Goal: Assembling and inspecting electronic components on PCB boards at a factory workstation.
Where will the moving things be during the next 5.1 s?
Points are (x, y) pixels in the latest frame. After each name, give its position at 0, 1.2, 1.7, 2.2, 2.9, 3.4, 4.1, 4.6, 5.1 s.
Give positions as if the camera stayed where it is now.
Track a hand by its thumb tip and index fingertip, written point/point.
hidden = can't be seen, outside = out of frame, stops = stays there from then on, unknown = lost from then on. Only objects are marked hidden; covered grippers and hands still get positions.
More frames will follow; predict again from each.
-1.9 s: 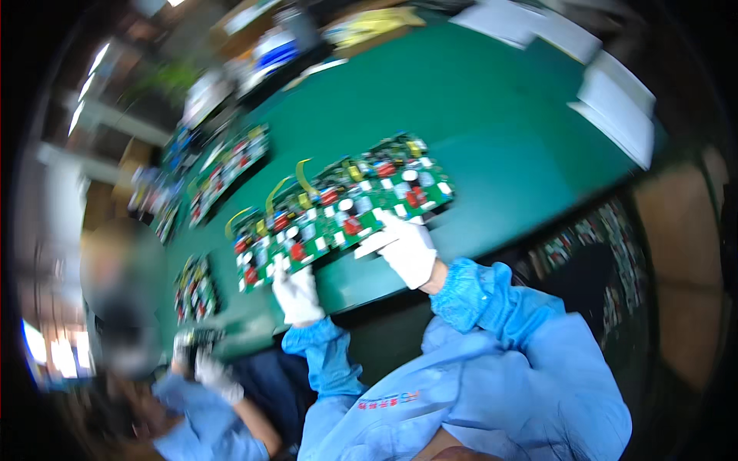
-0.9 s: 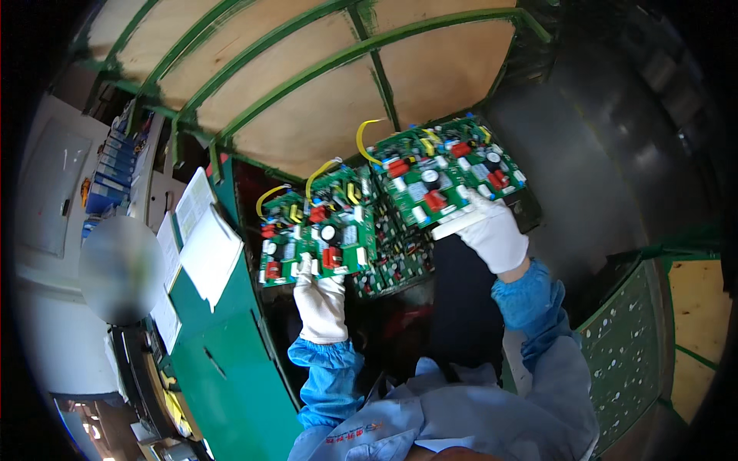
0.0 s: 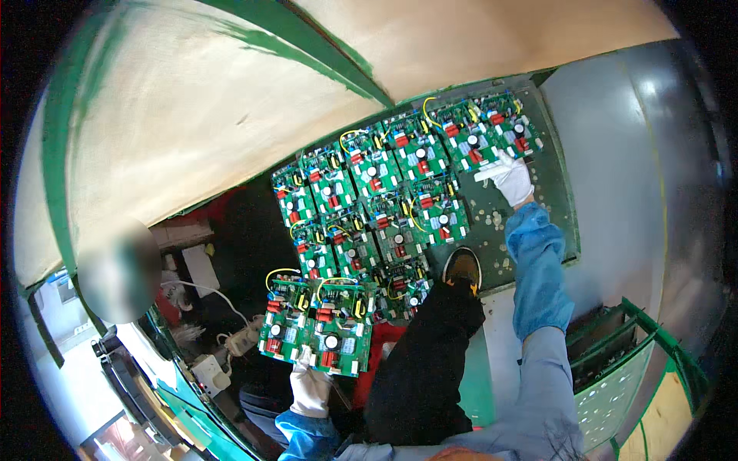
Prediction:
green circuit board with yellow wire: (467, 136) (472, 126) stops
green circuit board with yellow wire: (510, 124) (517, 119) (520, 124) (518, 131) (521, 133) (518, 137) (522, 117) stops
green circuit board with yellow wire: (286, 318) (326, 299) (315, 292) (317, 293) (327, 289) (329, 288) (334, 284) stops
green circuit board with yellow wire: (340, 327) (373, 307) (362, 303) (361, 304) (370, 301) (372, 299) (376, 297) stops
left hand: (305, 350)/(306, 336) (335, 326)/(340, 314) (327, 318)/(332, 307) (326, 318)/(330, 307) (337, 314)/(338, 303) (340, 314)/(342, 302) stops
right hand: (503, 152)/(497, 151) (507, 147)/(503, 149) (512, 149)/(511, 158) (514, 153)/(506, 165) (521, 165)/(521, 173) (518, 174)/(519, 174) (530, 141)/(530, 141) (506, 158)/(497, 156) (481, 141)/(478, 145)

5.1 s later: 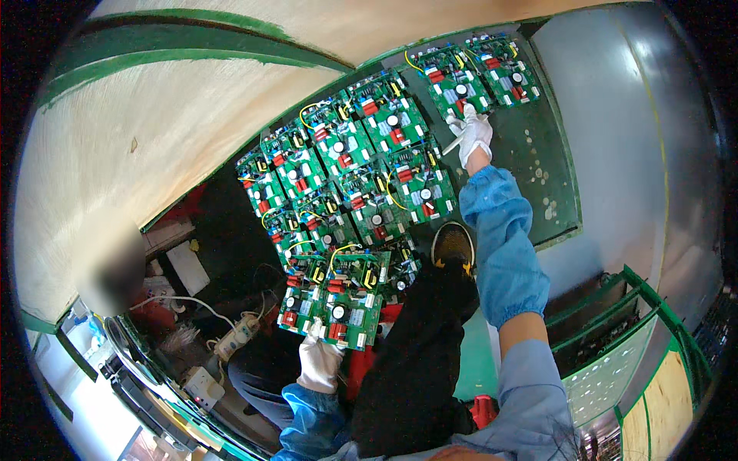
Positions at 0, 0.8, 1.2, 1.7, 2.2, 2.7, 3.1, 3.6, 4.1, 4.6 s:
green circuit board with yellow wire: (306, 294) (290, 298) (290, 296) (333, 229) (507, 180) (512, 167) (506, 184) (514, 185) (506, 158) (513, 161)
green circuit board with yellow wire: (355, 298) (337, 303) (338, 301) (400, 238) (596, 192) (581, 157) (589, 160) stops
left hand: (313, 322)/(318, 307) (305, 323)/(311, 310) (306, 322)/(312, 310) (365, 265)/(371, 250) (526, 201)/(536, 196) (536, 191)/(537, 198) (533, 217)/(520, 240) (521, 231)/(509, 252) (489, 235)/(496, 252) (465, 239)/(479, 254)
right hand: (466, 104)/(462, 109) (405, 118)/(417, 115) (416, 114)/(423, 112) (478, 223)/(463, 221) (563, 223)/(559, 214) (572, 181)/(572, 169) (533, 215)/(528, 215) (535, 217)/(530, 205) (505, 191)/(512, 184) (530, 189)/(527, 185)

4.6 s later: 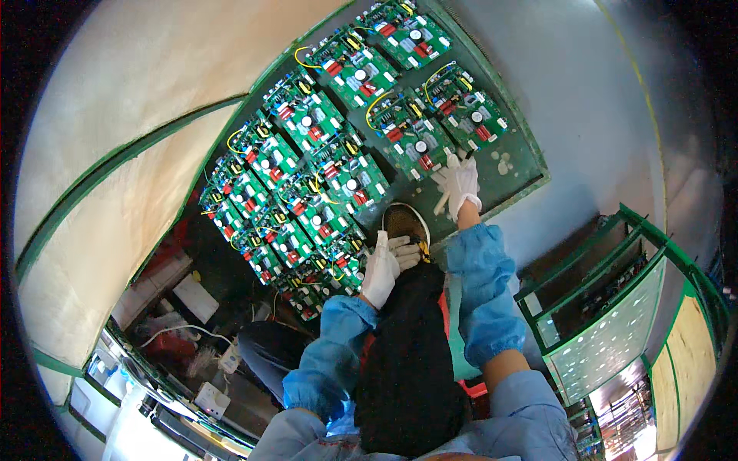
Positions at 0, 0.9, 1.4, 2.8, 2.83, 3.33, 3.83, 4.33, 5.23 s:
green circuit board with yellow wire: (412, 134) (390, 136) stops
green circuit board with yellow wire: (465, 107) (451, 101) (439, 95) stops
left hand: (370, 233)/(400, 242) (334, 281)/(355, 278) (336, 280)/(360, 279) outside outside outside outside outside outside
right hand: (444, 157)/(444, 152) (465, 133)/(464, 133) (457, 171)/(449, 167) (417, 442)/(418, 425) (409, 454)/(406, 443) outside outside outside outside

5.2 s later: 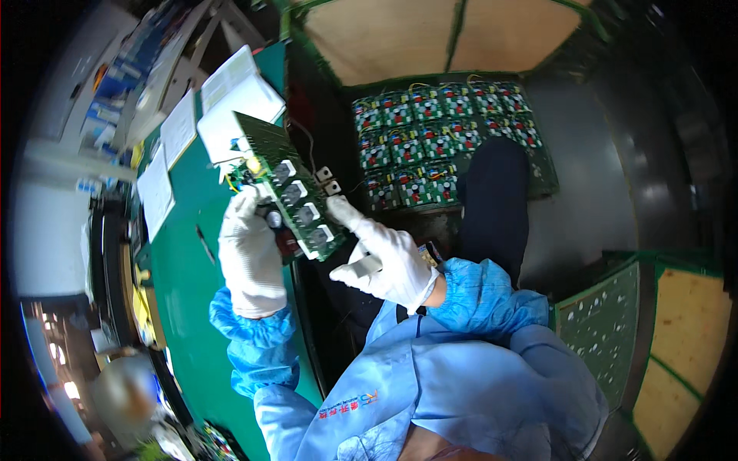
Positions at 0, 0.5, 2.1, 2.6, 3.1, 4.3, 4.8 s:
green circuit board with yellow wire: (288, 184) (410, 177) (474, 164) (468, 163) (479, 170) stops
green circuit board with yellow wire: (263, 207) (362, 203) (448, 167) (437, 172) (451, 150) (515, 164) (512, 169)
left hand: (248, 193)/(259, 188) (359, 179)/(374, 181) (460, 143)/(463, 136) (450, 143)/(452, 139) (480, 115)/(480, 112) (480, 138)/(478, 147) (454, 145)/(455, 155)
right hand: (339, 275)/(339, 204) (403, 218)/(416, 207) (491, 166)/(490, 168) (486, 170)/(479, 174) (494, 140)/(487, 142) (535, 167)/(533, 168) (482, 126)/(486, 130)

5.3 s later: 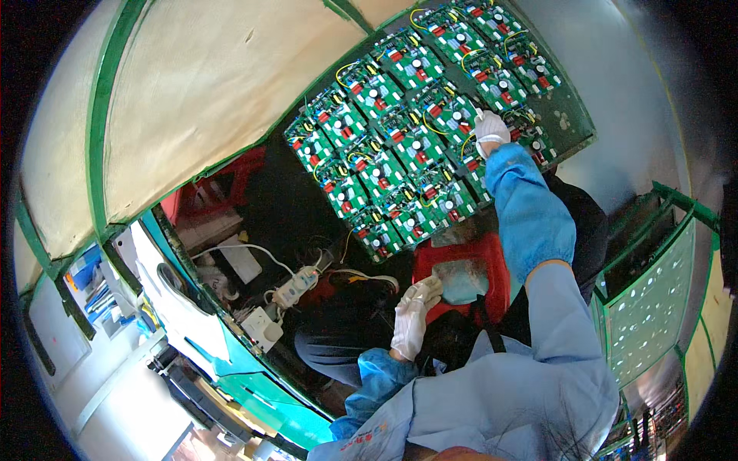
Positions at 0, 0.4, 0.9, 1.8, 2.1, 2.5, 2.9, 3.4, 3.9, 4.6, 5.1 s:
left hand: (423, 285)/(432, 279) (419, 291)/(431, 285) (408, 306)/(418, 299) (302, 289)/(316, 276) (292, 293)/(304, 279) (276, 301)/(287, 283) (282, 296)/(293, 279) (291, 288)/(304, 275) (300, 328)/(304, 317) outside outside
right hand: (476, 117)/(484, 121) (472, 127)/(484, 112) (408, 170)/(393, 151) (370, 213)/(346, 198) (375, 208)/(361, 182) (372, 200)/(360, 189) (362, 197)/(360, 189) (390, 244)/(373, 230) (378, 269)/(368, 252) (452, 351)/(458, 347) (442, 364)/(447, 361)

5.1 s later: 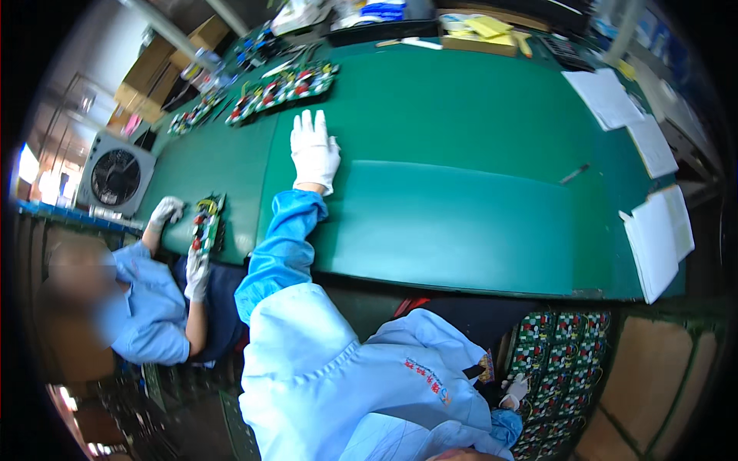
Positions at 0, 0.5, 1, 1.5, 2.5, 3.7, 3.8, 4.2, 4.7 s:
green circuit board with yellow wire: (208, 225) (238, 204) (348, 216) (620, 333) outside outside outside outside outside
left hand: (330, 138)/(319, 112) (250, 210)/(224, 196) (329, 183)/(309, 180) (613, 288)/(603, 253) (585, 454)/(583, 450) (579, 449)/(574, 445) (579, 449)/(574, 445) (580, 445)/(574, 442) (577, 426)/(572, 422)
right hand: (521, 373)/(516, 374) (530, 369)/(528, 369) (569, 362)/(570, 356) (597, 383)/(615, 369) outside outside/(519, 459) outside/(518, 458) (521, 460)/(517, 460) (545, 459)/outside

